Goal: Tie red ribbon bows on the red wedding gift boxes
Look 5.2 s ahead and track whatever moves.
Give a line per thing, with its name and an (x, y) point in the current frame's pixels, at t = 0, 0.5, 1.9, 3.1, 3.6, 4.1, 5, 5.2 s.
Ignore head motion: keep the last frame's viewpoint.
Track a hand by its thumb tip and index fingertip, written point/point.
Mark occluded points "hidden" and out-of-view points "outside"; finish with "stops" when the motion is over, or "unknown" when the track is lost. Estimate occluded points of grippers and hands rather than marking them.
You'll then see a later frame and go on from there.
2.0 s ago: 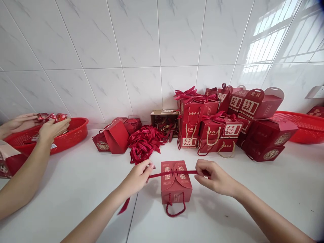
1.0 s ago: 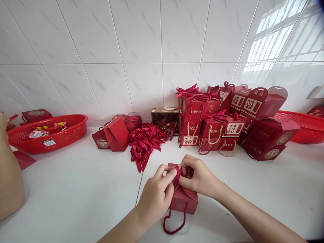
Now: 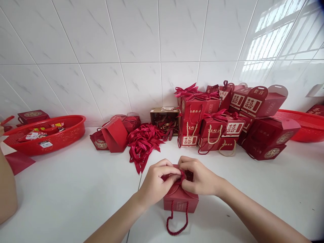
red gift box with gold lettering and rope handle: (181, 192) (182, 189) (181, 189) (242, 86) (201, 77) (202, 85) stops
red satin ribbon: (181, 175) (179, 176) (179, 179) (258, 67) (203, 69) (204, 77) stops
left hand: (176, 173)/(182, 176) (163, 171)/(164, 175) (167, 173)/(160, 181) (178, 170)/(180, 158) unknown
right hand: (186, 182)/(188, 182) (197, 179)/(200, 178) (202, 184)/(204, 183) (241, 96)/(268, 77) (196, 78)/(211, 72) (217, 78)/(225, 68) (156, 148)/(157, 148) (158, 143)/(160, 148)

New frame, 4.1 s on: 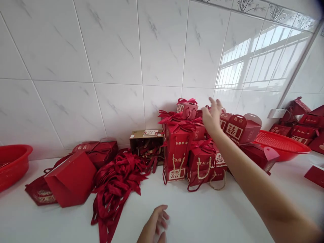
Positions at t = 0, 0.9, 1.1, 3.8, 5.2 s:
red gift box with round gold emblem and petal flaps: (42, 191) (42, 191) (42, 191) (157, 235) (163, 234)
left hand: (165, 233)/(168, 209) (123, 203)/(125, 195) (138, 212)/(135, 190) (145, 236)/(142, 193) outside/(168, 215)
right hand: (204, 109)/(210, 99) (136, 194)/(138, 192) (139, 190)/(141, 197) unknown

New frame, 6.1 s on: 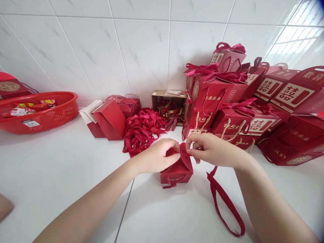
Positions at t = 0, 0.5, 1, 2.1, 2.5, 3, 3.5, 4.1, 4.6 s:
red gift box with round gold emblem and petal flaps: (177, 167) (176, 167) (175, 165) (182, 170) (182, 170) (181, 170) (186, 178) (191, 195) (187, 192)
red satin ribbon: (217, 188) (205, 192) (210, 146) (210, 185) (210, 183) (204, 180) (210, 180) (210, 185) (198, 177)
left hand: (181, 155)/(181, 156) (174, 137)/(172, 144) (172, 159)/(166, 157) (169, 150)/(177, 142) (164, 139)/(163, 146) (156, 127)/(155, 126) (179, 164)/(167, 163) (177, 181)/(163, 193) (155, 171)/(145, 177)
right hand: (189, 152)/(192, 155) (182, 145)/(178, 146) (268, 121)/(255, 133) (175, 148)/(175, 157) (175, 147)/(177, 154) (202, 139)/(203, 143) (201, 161)/(202, 164) (204, 182)/(207, 177) (214, 182)/(214, 187)

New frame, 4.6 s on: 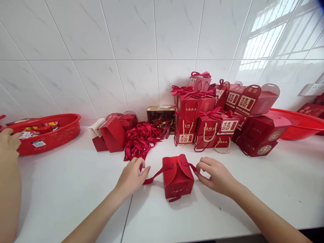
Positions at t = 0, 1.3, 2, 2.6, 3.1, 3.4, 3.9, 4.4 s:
red satin ribbon: (185, 165) (176, 162) (178, 161) (179, 125) (174, 142) (180, 140) (173, 166) (172, 166)
left hand: (153, 168)/(146, 174) (132, 158)/(136, 153) (149, 126)/(153, 123) (179, 127)/(177, 136) (166, 133)/(169, 129) (170, 140)/(174, 126) (131, 175)/(136, 171) (169, 169)/(167, 161)
right hand: (200, 171)/(200, 176) (209, 152)/(205, 151) (204, 123)/(195, 125) (182, 126)/(179, 127) (189, 140)/(174, 142) (195, 136)/(182, 131) (222, 158)/(221, 160) (184, 167)/(177, 161)

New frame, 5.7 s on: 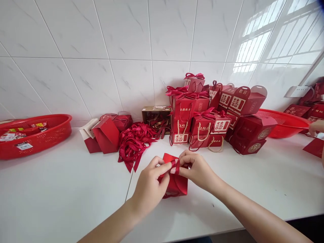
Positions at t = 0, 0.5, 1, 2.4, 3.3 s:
red gift box with round gold emblem and petal flaps: (175, 178) (174, 181) (172, 178) (176, 174) (204, 80)
red satin ribbon: (174, 165) (174, 164) (170, 165) (174, 163) (208, 69)
left hand: (168, 170)/(175, 169) (166, 172)/(176, 170) (160, 161)/(162, 165) (162, 165)/(162, 163) (163, 177)/(164, 160)
right hand: (170, 169)/(177, 173) (176, 172)/(179, 173) (185, 170)/(186, 170) (176, 191)/(183, 162) (197, 89)/(211, 72)

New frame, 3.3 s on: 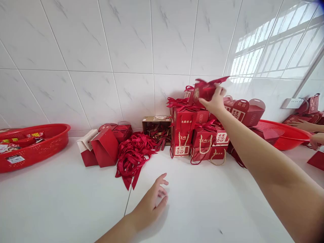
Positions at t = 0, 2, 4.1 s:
red gift box with round gold emblem and petal flaps: (206, 92) (201, 101) (201, 101)
red satin ribbon: (210, 83) (200, 91) (200, 91)
plain red tapered gift box: (105, 148) (140, 144) hidden
left hand: (166, 196)/(167, 176) (129, 136)/(123, 131) unknown
right hand: (199, 101)/(212, 86) (171, 141)/(176, 121) (144, 142)/(143, 142)

